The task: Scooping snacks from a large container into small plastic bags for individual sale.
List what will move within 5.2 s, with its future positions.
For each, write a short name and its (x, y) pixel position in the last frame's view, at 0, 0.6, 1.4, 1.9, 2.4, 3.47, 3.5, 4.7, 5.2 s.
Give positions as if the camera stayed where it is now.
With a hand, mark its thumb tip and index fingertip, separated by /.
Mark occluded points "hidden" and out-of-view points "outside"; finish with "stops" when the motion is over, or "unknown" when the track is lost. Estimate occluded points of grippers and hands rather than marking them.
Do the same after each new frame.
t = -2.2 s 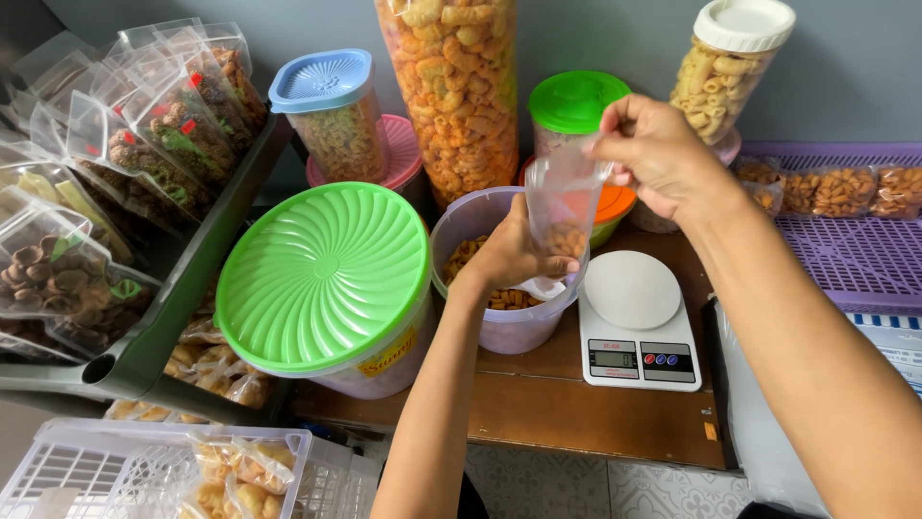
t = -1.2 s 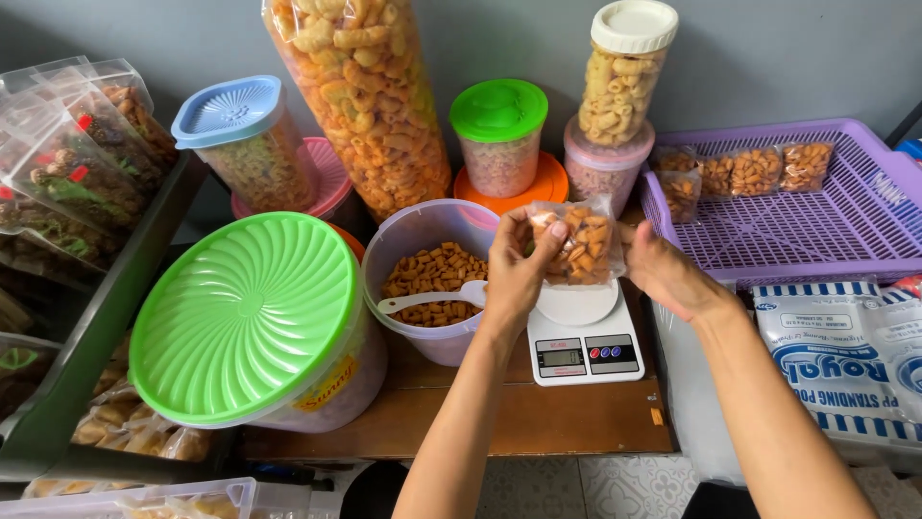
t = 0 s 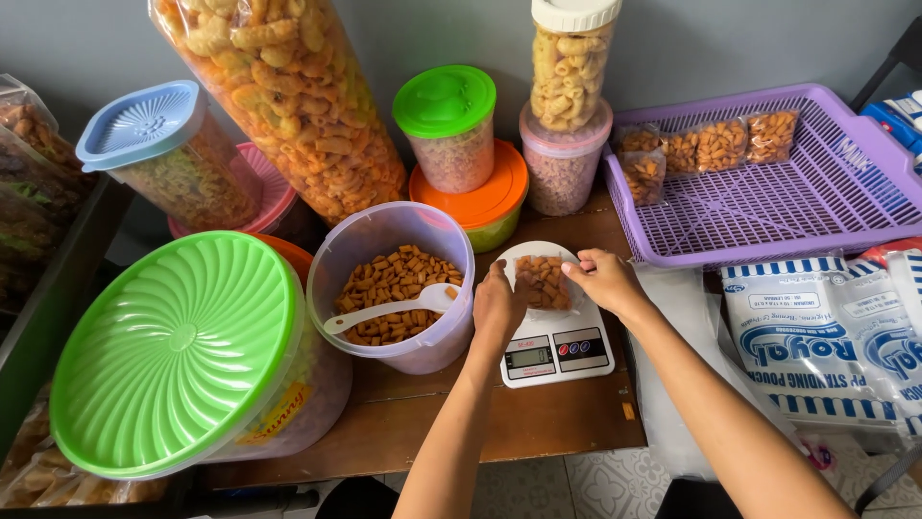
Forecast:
small clear bag of orange snacks: (543, 283) (541, 283) (586, 202) (680, 166) (672, 167) (689, 169) stops
small clear plastic bag: hidden hidden hidden hidden hidden (712, 320) (710, 330) (644, 372) (548, 352)
left hand: (523, 275)/(503, 264) (523, 268)/(501, 263) (588, 207)/(555, 199) (670, 183)/(657, 173) (672, 186)/(654, 168) (720, 271)/(731, 265) (715, 291)/(730, 286) (646, 365)/(622, 371) (521, 367)/(515, 365)
right hand: (563, 266)/(580, 256) (572, 267)/(585, 259) (595, 226)/(604, 205) (682, 189)/(700, 165) (678, 188)/(687, 172) (727, 241)/(723, 225) (726, 258)/(716, 243) (673, 370)/(659, 357) (536, 385)/(545, 348)

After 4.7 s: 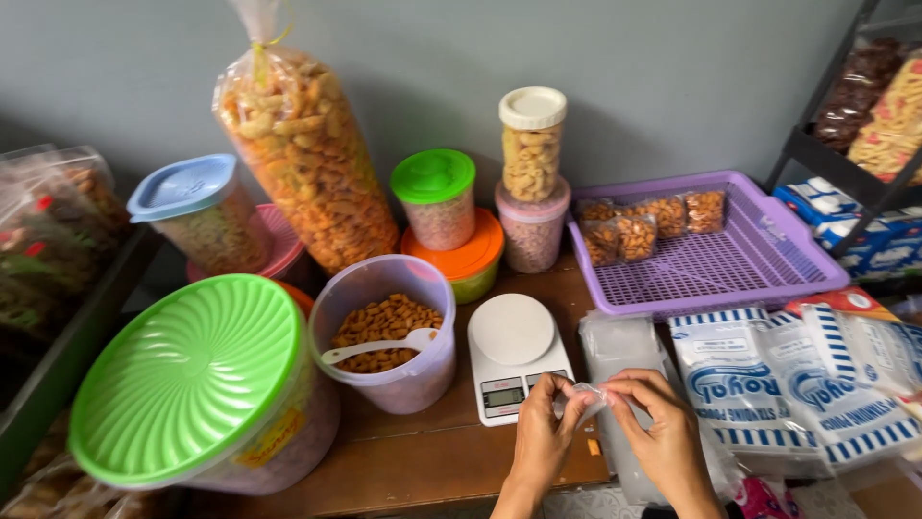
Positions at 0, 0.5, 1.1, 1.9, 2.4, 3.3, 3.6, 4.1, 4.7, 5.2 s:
small clear plastic bag: (591, 401) (507, 380) (471, 333) (377, 328) (387, 332) (380, 312) (346, 301) (333, 280) (335, 274) (345, 284)
white plastic scoop spoon: (386, 345) (386, 345) (386, 345) (386, 345) (386, 345) (386, 345) (386, 345) (356, 341) (376, 311) (381, 320)
left hand: (591, 393)/(573, 401) (485, 395)/(480, 393) (405, 366)/(380, 354) (377, 348)/(365, 333) (361, 341)/(359, 316) (347, 327)/(371, 314) (339, 311)/(330, 288) (324, 285)/(315, 264) (317, 278)/(311, 259) (343, 293)/(323, 271)
right hand: (613, 398)/(602, 387) (496, 408)/(504, 376) (424, 379)/(424, 374) (406, 327)/(405, 316) (404, 324)/(408, 294) (400, 300)/(397, 278) (388, 271)/(399, 273) (375, 317)/(384, 326) (418, 306)/(402, 301) (425, 327)/(423, 322)

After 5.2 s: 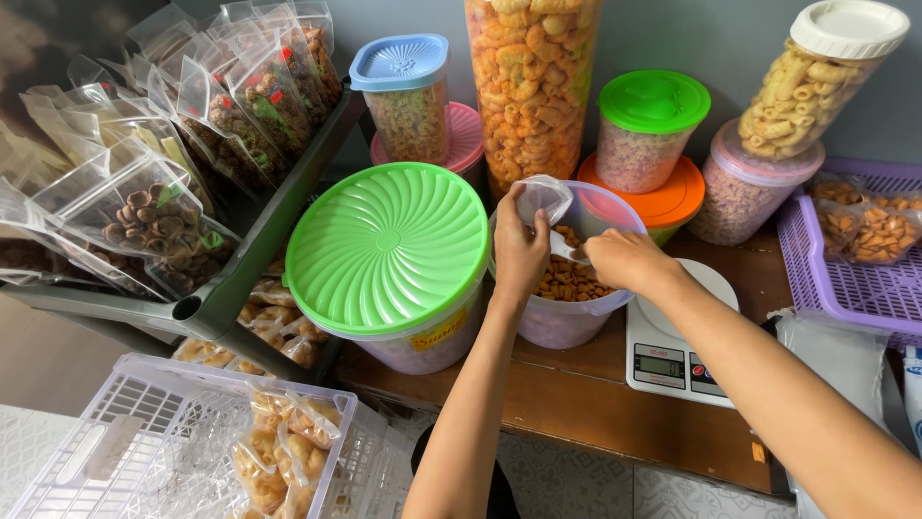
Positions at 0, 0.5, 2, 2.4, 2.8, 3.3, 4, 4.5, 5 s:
small clear plastic bag: (543, 202) (552, 219) (550, 219) (550, 217) (560, 241) (560, 233) (548, 217) stops
white plastic scoop spoon: (568, 249) (587, 242) (606, 282) (651, 264) (626, 235) (596, 234) (578, 231) (593, 279) (589, 283)
left hand: (539, 211)/(521, 183) (550, 221)/(534, 200) (536, 224)/(531, 196) (540, 217)/(532, 195) (553, 230)/(546, 210) (547, 230)/(541, 206) (541, 222)/(521, 192) stops
right hand: (597, 270)/(591, 264) (606, 252)/(612, 250) (618, 270)/(606, 282) (695, 262)/(666, 256) (660, 240)/(640, 227) (638, 257)/(623, 234) (597, 232)/(598, 243) (610, 269)/(625, 280) (609, 265)/(600, 271)

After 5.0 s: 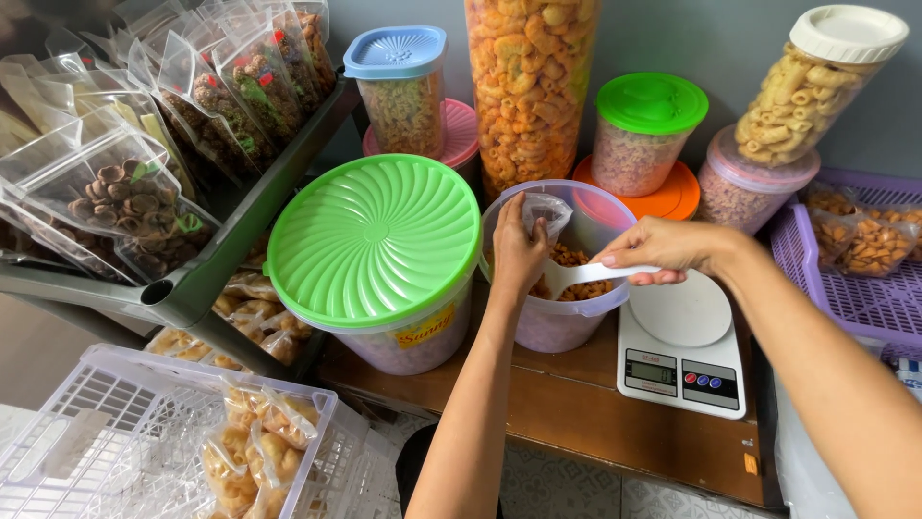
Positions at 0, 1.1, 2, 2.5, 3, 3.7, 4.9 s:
white plastic scoop spoon: (592, 274) (627, 215) (581, 207) (577, 232) (576, 261) (603, 284) (622, 239)
right hand: (608, 266)/(598, 273) (662, 223)/(642, 221) (617, 244)/(597, 221) (592, 242)/(589, 249) (599, 265)/(600, 271) (627, 272)/(621, 284) (667, 235)/(645, 243)

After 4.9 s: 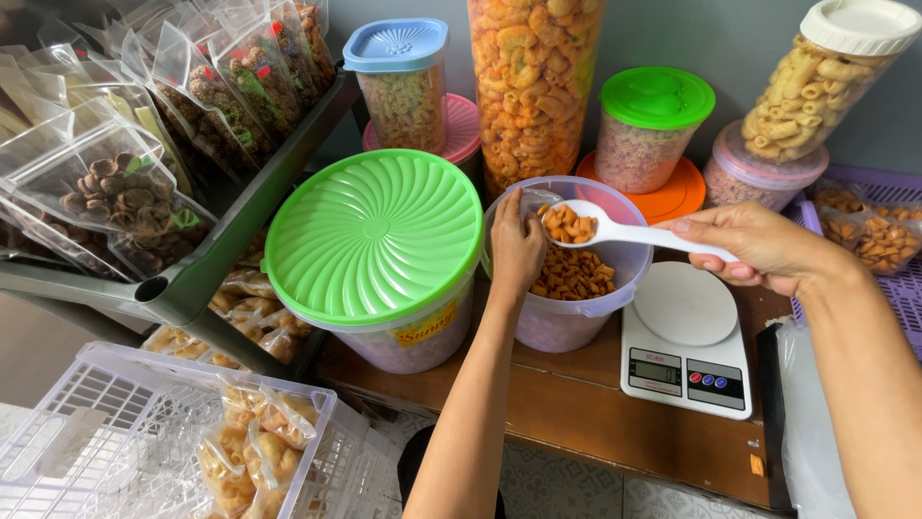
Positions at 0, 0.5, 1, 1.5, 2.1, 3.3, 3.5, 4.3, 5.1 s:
white plastic scoop spoon: (630, 234) (603, 203) (583, 205) (599, 215) (573, 237) (602, 285) (601, 277) (644, 210) (603, 202)
left hand: (529, 214)/(517, 187) (537, 216)/(521, 189) (533, 217)/(520, 186) (529, 213)/(509, 176) (525, 224)/(533, 197) (533, 220)/(524, 194) (534, 212)/(531, 190) (534, 221)/(525, 196) (528, 224)/(521, 197)
right hand: (676, 230)/(652, 238) (633, 216)/(621, 202) (625, 240)/(609, 211) (626, 229)/(618, 219) (597, 241)/(596, 253) (627, 270)/(606, 278) (630, 267)/(610, 271) (682, 213)/(662, 211) (642, 229)/(623, 205)

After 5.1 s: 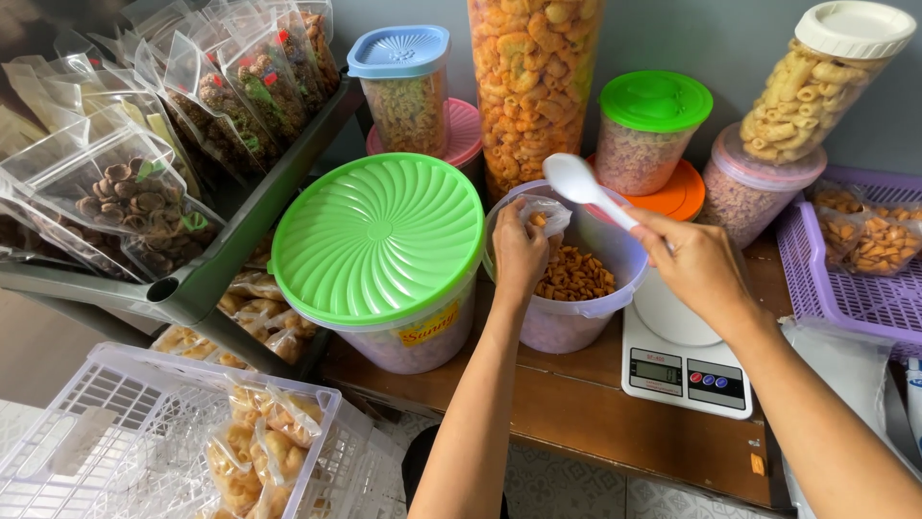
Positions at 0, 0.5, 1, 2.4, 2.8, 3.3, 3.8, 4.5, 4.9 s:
white plastic scoop spoon: (604, 203) (582, 251) (608, 286) (630, 211) (607, 205) (597, 202) (603, 262) (610, 270) (610, 270)
left hand: (530, 225)/(523, 199) (533, 219)/(521, 198) (539, 221)/(523, 196) (537, 229)/(529, 195) (537, 227)/(527, 194) (534, 228)/(524, 195) (534, 232)/(524, 196) (531, 225)/(524, 198) (527, 201)/(537, 190)
right hand: (642, 230)/(624, 207) (596, 252)/(599, 258) (619, 277)/(635, 290) (678, 210)/(656, 206) (643, 220)/(626, 204) (647, 228)/(631, 206) (617, 237)/(615, 238) (574, 219)/(565, 215) (589, 192)/(587, 186)

